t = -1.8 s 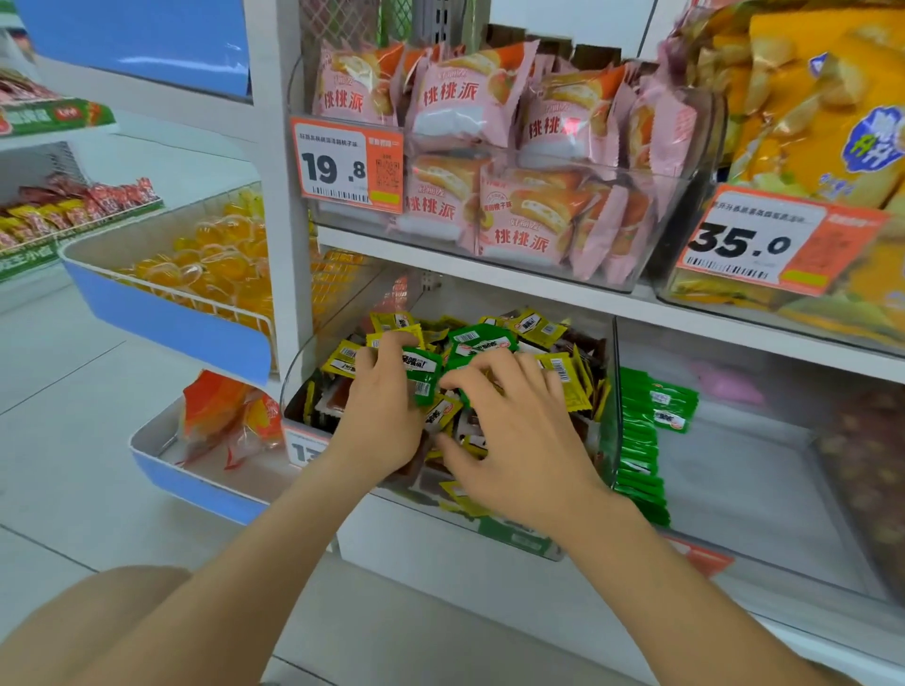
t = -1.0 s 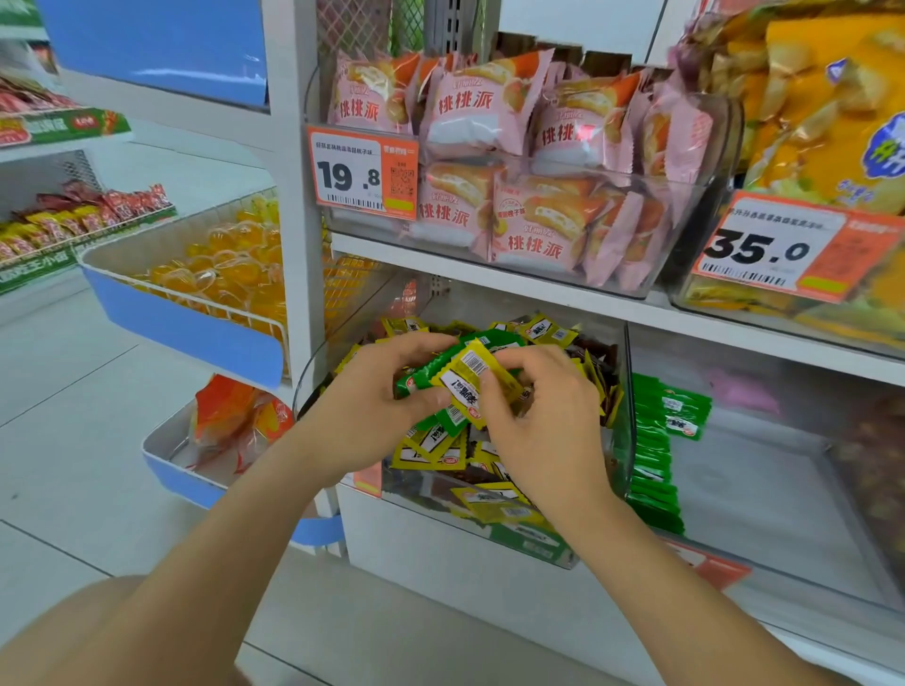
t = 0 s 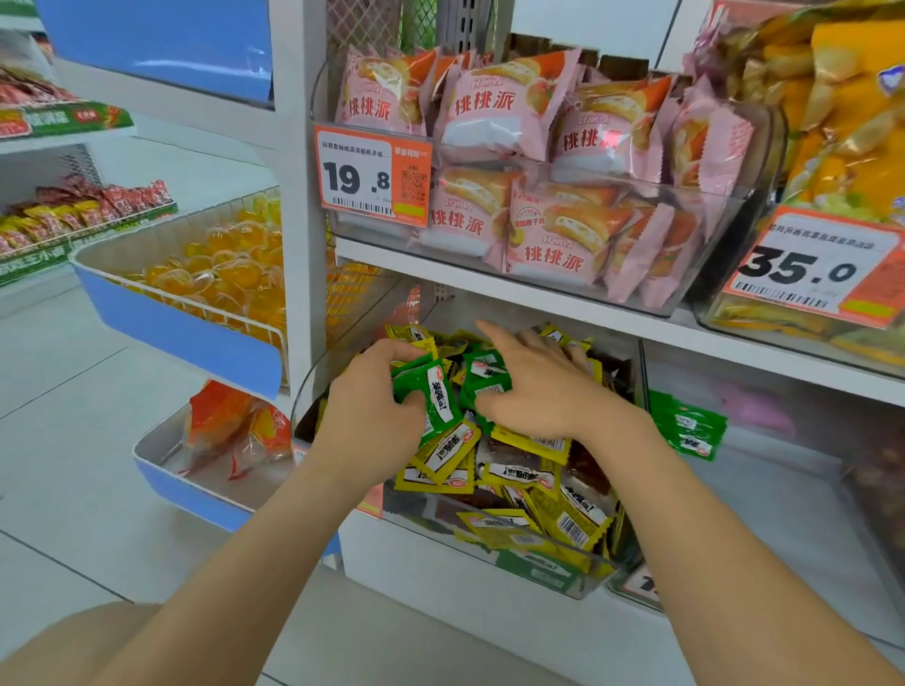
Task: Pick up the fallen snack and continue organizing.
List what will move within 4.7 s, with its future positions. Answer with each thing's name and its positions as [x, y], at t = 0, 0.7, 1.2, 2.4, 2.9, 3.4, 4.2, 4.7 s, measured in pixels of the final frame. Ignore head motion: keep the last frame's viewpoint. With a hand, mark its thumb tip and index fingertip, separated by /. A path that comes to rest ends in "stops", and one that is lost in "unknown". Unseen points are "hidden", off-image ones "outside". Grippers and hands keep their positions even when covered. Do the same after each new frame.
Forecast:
bunch of green snack packets: [428, 395] [458, 357] [567, 389] [726, 453] [694, 435] [702, 445] [707, 490] [714, 472]
left hand: [416, 387]/[420, 352] [420, 363]/[418, 327] [500, 396]/[521, 377] [679, 459]/[674, 435] [678, 472]/[667, 459] [687, 446]/[677, 449] [651, 500]/[652, 475] [678, 485]/[671, 472]
right hand: [478, 396]/[480, 314] [479, 364]/[489, 326] [593, 391]/[594, 360] [743, 481]/[747, 448] [707, 460]/[728, 424] [703, 455]/[730, 440] [679, 526]/[691, 477] [706, 497]/[742, 492]

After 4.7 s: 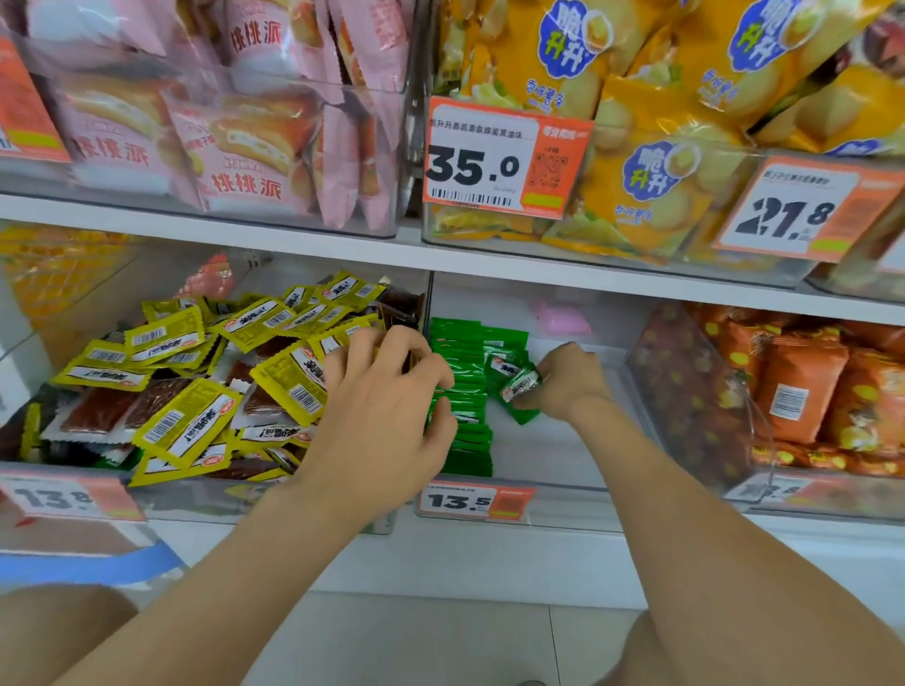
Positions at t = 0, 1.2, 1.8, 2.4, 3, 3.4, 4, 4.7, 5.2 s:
bunch of green snack packets: [515, 383] [501, 356] [500, 357] [487, 373] stops
left hand: [441, 403]/[440, 392] [426, 420]/[431, 390] [429, 419]/[433, 391] [324, 398]/[343, 382] [179, 449]/[115, 482] [228, 416]/[157, 325] [296, 443]/[254, 331] [233, 386]/[258, 349] [197, 406]/[252, 357]
right hand: [511, 406]/[540, 395] [514, 379]/[545, 318] [507, 384]/[527, 355] [508, 365]/[499, 366] [236, 463]/[209, 376] [231, 386]/[209, 343] [297, 403]/[241, 289] [277, 425]/[282, 330] [311, 419]/[296, 358]

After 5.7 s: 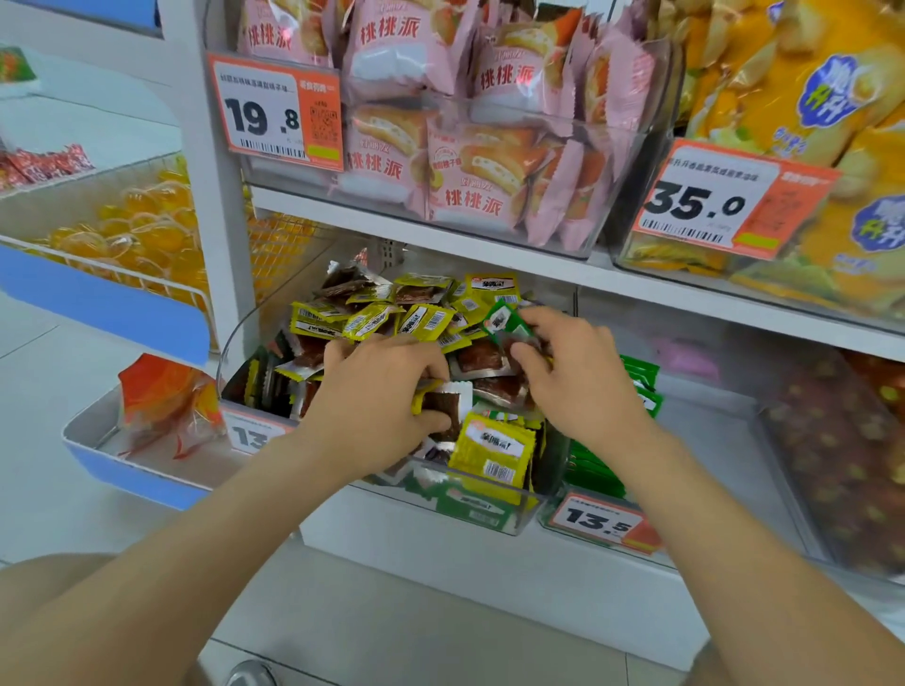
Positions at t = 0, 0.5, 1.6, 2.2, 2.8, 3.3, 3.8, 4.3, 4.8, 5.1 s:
bunch of green snack packets: [505, 322] [503, 342] [492, 355] [455, 347] [439, 338] [415, 336] [406, 319] [411, 295] [441, 337] [399, 330]
yellow snack packet: hidden [397, 401] [442, 349] hidden hidden hidden hidden hidden hidden hidden
yellow snack packet: hidden hidden hidden hidden hidden [491, 340] [461, 345] hidden hidden hidden
left hand: [456, 412]/[446, 376] [438, 436]/[434, 396] [425, 340]/[438, 324] [465, 355]/[461, 320] [443, 412]/[440, 362] [426, 392]/[422, 336] [438, 325]/[419, 339] [388, 314]/[405, 257] [429, 339]/[432, 290] [387, 327]/[390, 283]
right hand: [516, 342]/[511, 313] [487, 372]/[492, 338] [498, 350]/[505, 339] [486, 345]/[478, 327] [473, 414]/[452, 361] [510, 332]/[506, 300] [503, 344]/[494, 327] [494, 319]/[495, 326] [500, 319]/[496, 342] [449, 400]/[480, 394]

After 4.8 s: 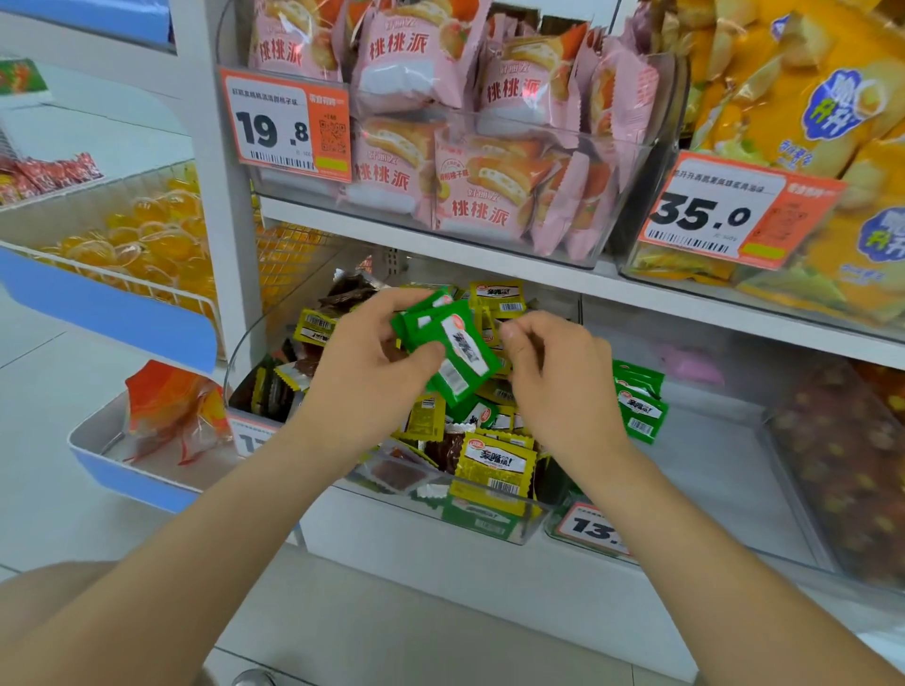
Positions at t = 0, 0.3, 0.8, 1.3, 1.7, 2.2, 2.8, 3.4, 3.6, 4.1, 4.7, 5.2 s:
bunch of green snack packets: [448, 347] [407, 339] [421, 345] [456, 339] [463, 353] [658, 383] [649, 412] [647, 400] [650, 414] [637, 406] stops
left hand: [436, 348]/[439, 300] [394, 335]/[398, 292] [406, 338]/[405, 295] [446, 346]/[441, 295] [451, 353]/[473, 337] [550, 384]/[556, 369] [598, 403]/[617, 384] [600, 411]/[613, 398] [603, 393]/[610, 392] [488, 436]/[485, 396] [458, 461]/[429, 387] [417, 390]/[416, 363]
right hand: [506, 328]/[502, 350] [455, 408]/[486, 402] [519, 358]/[528, 346] [484, 351]/[490, 338] [463, 374]/[468, 344] [644, 389]/[656, 361] [658, 435]/[644, 407] [637, 428]/[662, 393] [656, 435]/[664, 416] [647, 389]/[633, 366] [481, 481]/[491, 403] [483, 441]/[490, 414]

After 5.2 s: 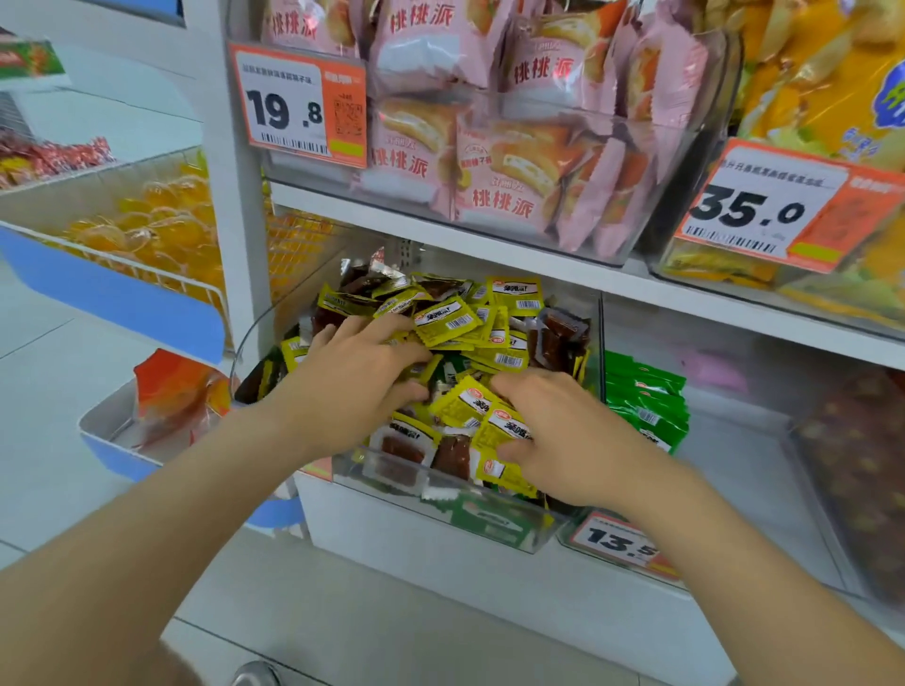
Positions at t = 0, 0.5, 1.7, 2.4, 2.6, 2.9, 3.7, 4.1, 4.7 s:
brown snack in clear wrapper: hidden hidden hidden [512, 359] [515, 373] [515, 351] [533, 323] hidden hidden
green snack packet: hidden hidden hidden [469, 369] [469, 369] [469, 369] [455, 365] [442, 395] [423, 384]
left hand: [429, 389]/[429, 361] [450, 387]/[419, 295] [434, 352]/[428, 318] [411, 371]/[437, 370] [439, 387]/[447, 375] [454, 406]/[455, 399] [412, 373]/[405, 377] [405, 400]/[430, 403] [407, 365]/[409, 343]
right hand: [497, 444]/[506, 416] [493, 353]/[473, 316] [502, 377]/[501, 376] [531, 366]/[513, 333] [525, 375]/[510, 328] [532, 368]/[517, 333] [540, 345]/[554, 334] [566, 380]/[553, 370] [501, 342]/[494, 346]

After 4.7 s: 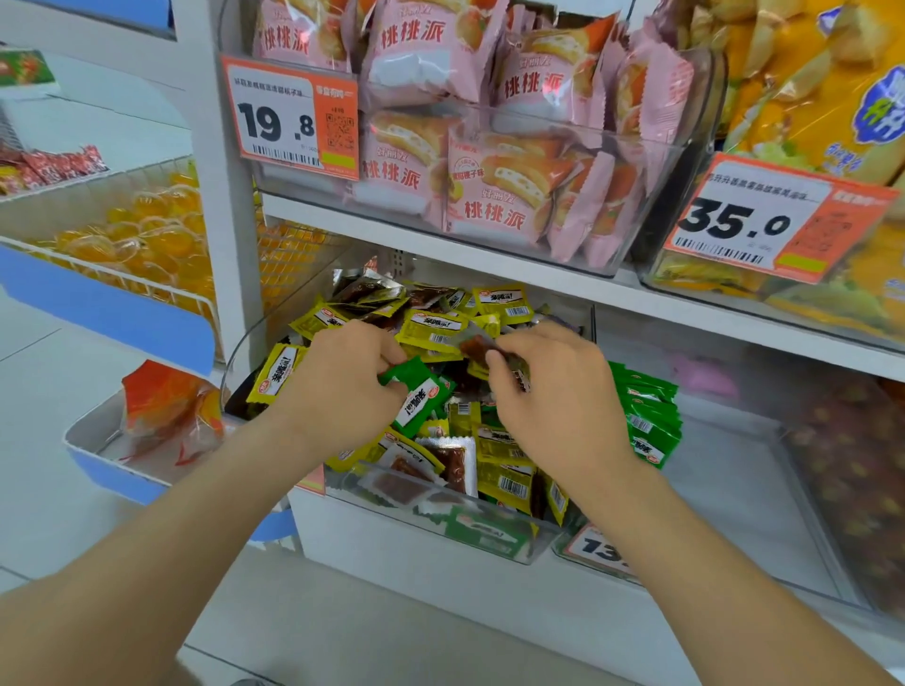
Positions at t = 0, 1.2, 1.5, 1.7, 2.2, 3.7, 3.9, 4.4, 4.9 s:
green snack packet: [416, 395] [395, 335] [392, 331] [390, 328] [394, 320] [416, 351] [414, 346] [417, 349] [424, 331]
yellow snack packet: hidden hidden hidden hidden [459, 402] [474, 418] [508, 390] hidden hidden
small stack of green snack packets: hidden hidden hidden hidden [468, 347] [452, 391] [452, 391] [465, 398] [492, 350]
left hand: [400, 376]/[402, 353] [372, 336]/[372, 324] [372, 335]/[370, 324] [365, 331]/[363, 321] [369, 323]/[366, 315] [410, 347]/[402, 328] [402, 342]/[400, 323] [397, 342]/[408, 315] [414, 329]/[412, 305]
right hand: [494, 351]/[487, 355] [384, 438]/[419, 386] [380, 446]/[405, 420] [383, 439]/[399, 423] [450, 373]/[471, 332] [477, 428]/[486, 388] [510, 400]/[515, 367] [463, 414]/[480, 357] [499, 370]/[510, 331]

